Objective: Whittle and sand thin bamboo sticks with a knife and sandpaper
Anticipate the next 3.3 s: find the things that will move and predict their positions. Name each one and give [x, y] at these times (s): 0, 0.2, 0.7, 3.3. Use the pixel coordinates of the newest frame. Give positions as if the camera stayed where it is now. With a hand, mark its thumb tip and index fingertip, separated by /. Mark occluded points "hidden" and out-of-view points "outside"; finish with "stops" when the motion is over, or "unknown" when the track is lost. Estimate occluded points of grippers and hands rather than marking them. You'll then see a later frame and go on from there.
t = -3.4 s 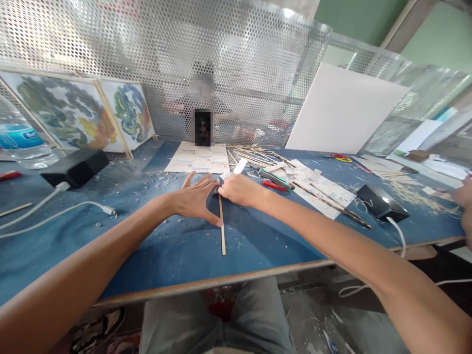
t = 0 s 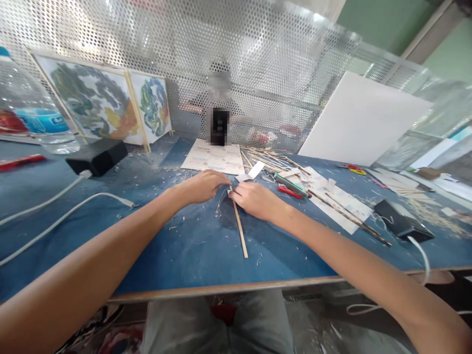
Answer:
printed sandpaper piece: [231, 194] [230, 190] [232, 190] [240, 219]
left hand: [219, 185]/[232, 186] [219, 186]/[232, 187] [216, 187]/[232, 186] [226, 198]/[231, 188]
right hand: [237, 197]/[235, 198] [238, 197]/[236, 198] [236, 196]/[235, 197] [255, 226]/[244, 224]

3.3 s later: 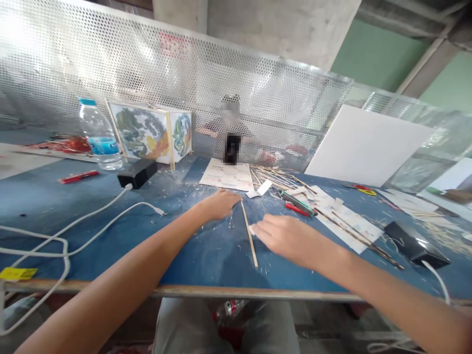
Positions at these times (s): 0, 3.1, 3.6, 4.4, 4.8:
thin flat bamboo stick: [249, 232] [249, 229] [245, 227] [240, 232] [248, 227]
white sandpaper strip: [264, 187] [260, 188] [265, 189] [249, 213] [248, 210]
left hand: [239, 211]/[243, 202] [242, 217]/[241, 226] [247, 220]/[240, 230] [247, 228]/[238, 228] [248, 228]/[242, 233]
right hand: [265, 236]/[256, 234] [264, 196]/[256, 193] [270, 198]/[263, 196] [257, 214]/[249, 215] [256, 211]/[247, 212]

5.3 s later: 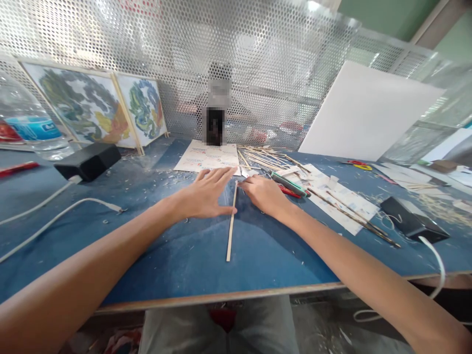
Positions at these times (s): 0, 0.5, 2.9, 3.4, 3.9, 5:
white sandpaper strip: [240, 184] [238, 192] hidden hidden [239, 206] [243, 193]
left hand: [237, 209]/[239, 172] [237, 212]/[241, 179] [231, 292]/[234, 274] unknown
right hand: [245, 189]/[239, 188] [240, 202]/[242, 203] unknown

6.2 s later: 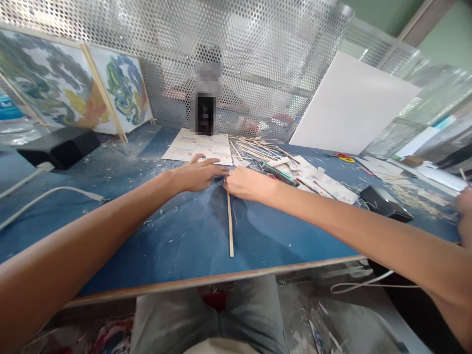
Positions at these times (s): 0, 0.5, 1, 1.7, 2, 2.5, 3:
white sandpaper strip: [226, 179] [230, 213] [256, 184] [240, 175] [236, 174] [243, 175] [243, 163]
left hand: [206, 177]/[228, 177] [208, 179]/[229, 178] [232, 162]/[240, 170] [241, 159]/[232, 164] [236, 161]/[233, 145] [237, 167]/[228, 180] [225, 162]/[227, 163]
right hand: [230, 186]/[233, 189] [237, 218]/[239, 222] [250, 166]/[256, 179] [240, 166]/[239, 168] [239, 169]/[240, 165] [242, 167]/[242, 161] [239, 167]/[234, 165]

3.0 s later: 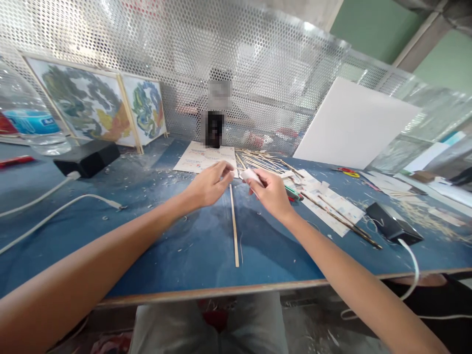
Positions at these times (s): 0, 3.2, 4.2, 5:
thin flat bamboo stick: [234, 224] [240, 211] [243, 212] [223, 197]
white sandpaper strip: [250, 177] [263, 209] [209, 189] [214, 188]
left hand: [234, 176]/[235, 177] [202, 189]/[212, 190] [198, 182]/[210, 179] [202, 181]/[208, 184]
right hand: [246, 180]/[242, 178] [277, 215]/[258, 214] [222, 193]/[207, 190] [224, 190]/[212, 186]

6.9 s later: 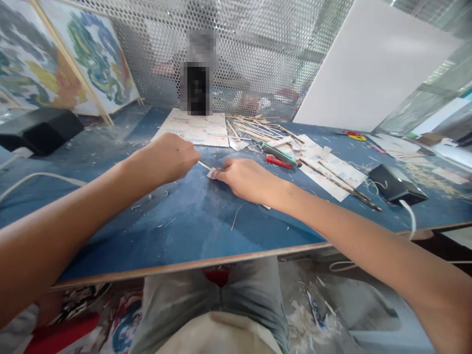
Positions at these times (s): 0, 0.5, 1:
thin flat bamboo stick: [230, 182] [237, 186] [239, 190]
white sandpaper strip: [213, 174] [272, 210] hidden
right hand: [226, 176]/[214, 177] [296, 219]/[264, 214] [267, 188]/[258, 176]

